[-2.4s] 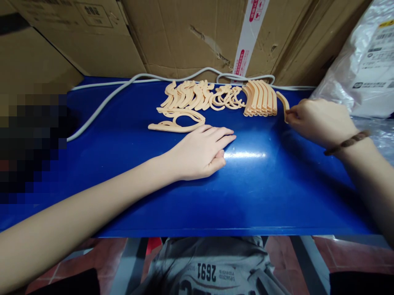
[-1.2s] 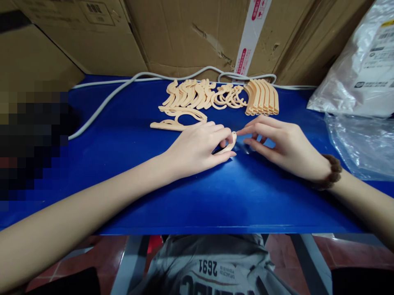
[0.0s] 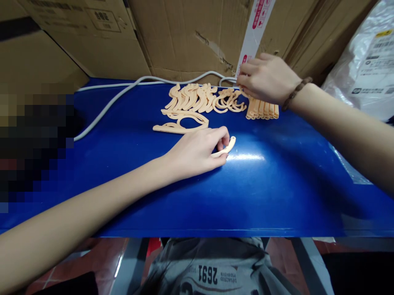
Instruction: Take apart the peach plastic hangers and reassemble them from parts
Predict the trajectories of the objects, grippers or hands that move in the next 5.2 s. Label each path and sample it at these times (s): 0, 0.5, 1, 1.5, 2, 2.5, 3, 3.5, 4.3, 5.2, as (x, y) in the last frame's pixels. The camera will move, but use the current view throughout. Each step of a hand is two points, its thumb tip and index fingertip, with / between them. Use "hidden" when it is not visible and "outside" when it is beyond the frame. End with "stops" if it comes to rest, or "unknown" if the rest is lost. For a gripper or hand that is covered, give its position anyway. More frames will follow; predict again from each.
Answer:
peach curved hanger arm: (222, 152) (219, 152) (219, 152) (221, 148) (223, 141) (229, 137) (231, 141) (229, 136) (231, 138) (236, 141)
peach hanger hook: (240, 91) (241, 117) (241, 118) (255, 115) (251, 116) (251, 115) (251, 118) (253, 116) (252, 117) (250, 119)
left hand: (222, 153)/(224, 149) (217, 156)/(219, 148) (230, 153)/(221, 143) (227, 147)/(222, 148) (227, 143)/(221, 149) (232, 141)/(223, 146) (233, 143)/(222, 147) (229, 141)/(220, 143) (230, 143)/(224, 145) (233, 146)/(227, 144)
right hand: (240, 85)/(243, 93) (236, 125)/(241, 129) (238, 127)/(240, 131) (246, 126)/(251, 121) (245, 127)/(244, 107) (247, 128)/(245, 108) (245, 131)/(246, 110) (246, 129)/(249, 108) (245, 131)/(248, 107) (248, 134)/(244, 109)

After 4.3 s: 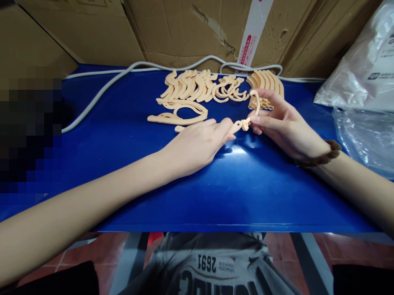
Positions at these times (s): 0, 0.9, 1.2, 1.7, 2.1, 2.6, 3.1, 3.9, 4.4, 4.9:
peach curved hanger arm: (233, 129) (238, 132) (237, 133) (235, 134) (233, 136) (234, 135) stops
left hand: (232, 134)/(224, 137) (234, 138)/(228, 136) (235, 139)/(225, 138) (233, 138)/(219, 138) (231, 140)/(217, 140) (233, 140)/(219, 139) (233, 139)/(227, 138) (234, 140)/(223, 137) (231, 140)/(224, 137) (232, 141)/(221, 139)

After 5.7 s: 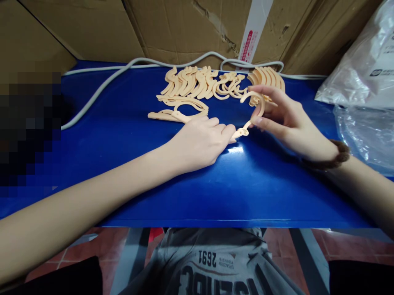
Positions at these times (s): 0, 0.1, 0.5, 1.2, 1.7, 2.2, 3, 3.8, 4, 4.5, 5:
peach curved hanger arm: (236, 134) (235, 136) (227, 139) (213, 150) (212, 149) (210, 149) (208, 148) (205, 143) (205, 142) (205, 148) (205, 147)
peach hanger hook: (259, 105) (257, 108) (254, 101) (239, 103) (237, 103) (234, 104) (236, 101) (229, 96) (229, 95) (236, 105) (234, 100)
peach curved hanger arm: (282, 81) (282, 81) (282, 81) (282, 81) (291, 91) (291, 94) (312, 66) (255, 131) (252, 130) (254, 132) (252, 137)
left hand: (233, 138)/(220, 138) (232, 138)/(220, 138) (234, 143)/(236, 139) (240, 136)/(235, 142) (235, 133)/(233, 139) (236, 131)/(239, 135) (226, 114)/(240, 131) (230, 118)/(237, 122) (229, 116)/(237, 123) (236, 126)/(244, 131) (234, 127)/(240, 134)
right hand: (249, 122)/(243, 93) (249, 123)/(243, 94) (282, 85)/(279, 64) (293, 93)/(288, 78) (300, 92)/(296, 92) (296, 98)/(295, 100) (304, 92)/(314, 58) (256, 132)/(257, 143) (242, 135)/(242, 139) (243, 138)/(241, 137) (243, 143)/(233, 138)

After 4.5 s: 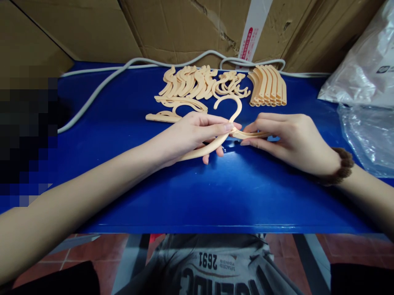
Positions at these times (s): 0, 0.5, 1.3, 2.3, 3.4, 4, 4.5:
peach curved hanger arm: (204, 150) (204, 149) (217, 141) (198, 137) (194, 141) (236, 155) (242, 147)
peach hanger hook: (236, 106) (233, 100) (239, 108) (235, 109) (238, 116) (240, 118) (252, 123)
peach curved hanger arm: (255, 135) (252, 140) (253, 142) (258, 110) (247, 113) (242, 111) (249, 115)
left hand: (236, 127)/(245, 132) (234, 129)/(240, 136) (231, 142)/(226, 149) (227, 141)/(217, 137) (229, 149)/(214, 143) (239, 159)/(226, 153) (233, 149)/(225, 145)
right hand: (243, 140)/(242, 139) (244, 145)/(233, 140) (242, 146)/(237, 145) (250, 134)/(242, 124) (253, 134)/(235, 126) (246, 133)/(243, 132) (261, 126)/(252, 128)

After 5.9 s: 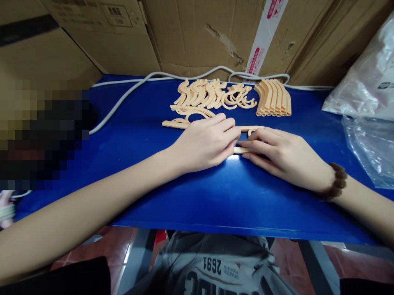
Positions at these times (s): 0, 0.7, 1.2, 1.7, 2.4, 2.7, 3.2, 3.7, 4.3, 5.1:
peach curved hanger arm: (245, 150) (258, 158) (260, 159) (259, 158) (260, 156) (260, 157) (260, 157) (258, 156) (257, 152) (255, 150)
peach hanger hook: (255, 134) (265, 132) (267, 134) (268, 135) (269, 134) (268, 134) (269, 134) (267, 134) (268, 128) (268, 124)
peach curved hanger arm: (251, 129) (267, 122) (269, 124) (271, 126) (271, 124) (270, 125) (271, 124) (269, 126) (269, 120) (270, 116)
small wavy peach hanger clip: (182, 93) (182, 93) (182, 93) (185, 92) (180, 91) (176, 85) (182, 85) (210, 96) (227, 139) (225, 143)
left hand: (236, 139)/(232, 139) (192, 82)/(187, 91) (189, 88)/(173, 98) (197, 95)/(178, 97) (181, 90)/(180, 87) (174, 82)/(174, 80) (182, 82)/(179, 79) (211, 96)/(210, 100) (228, 142)/(216, 147) (228, 145)/(218, 153)
right hand: (245, 154)/(238, 147) (249, 158)/(243, 154) (249, 161)/(245, 155) (248, 161)/(245, 154) (248, 159)/(246, 153) (248, 159)/(245, 153) (248, 161)/(245, 153) (246, 158)/(243, 151) (249, 155)/(243, 150) (248, 152)/(241, 144)

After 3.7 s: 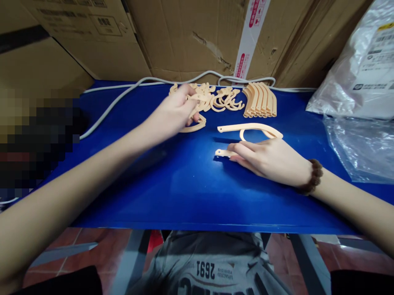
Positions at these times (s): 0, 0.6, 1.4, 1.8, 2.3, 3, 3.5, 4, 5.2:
peach curved hanger arm: (244, 155) (242, 151) (239, 149) (240, 151) (240, 150) (239, 150) (239, 151) (240, 148) (239, 154)
peach hanger hook: (251, 134) (251, 127) (250, 124) (249, 127) (246, 132) (245, 127) (246, 125) (250, 121) (244, 134)
peach curved hanger arm: (252, 126) (251, 120) (251, 116) (250, 119) (244, 126) (245, 121) (247, 117) (251, 111) (243, 128)
small wavy peach hanger clip: (193, 99) (208, 140) (208, 143) (211, 148) (212, 149) (211, 149) (206, 150) (206, 145) (213, 153)
left hand: (198, 98)/(197, 102) (213, 142)/(203, 147) (214, 145)/(206, 153) (216, 152)/(203, 148) (220, 149)/(203, 147) (218, 149)/(204, 147) (219, 155)/(202, 156) (220, 150)/(202, 154) (216, 154)/(204, 153)
right hand: (232, 157)/(230, 151) (234, 154)/(230, 149) (232, 151)/(227, 143) (231, 154)/(227, 147) (231, 153)/(228, 149) (230, 153)/(225, 147) (231, 154)/(226, 147) (234, 150)/(228, 143) (232, 158)/(228, 156)

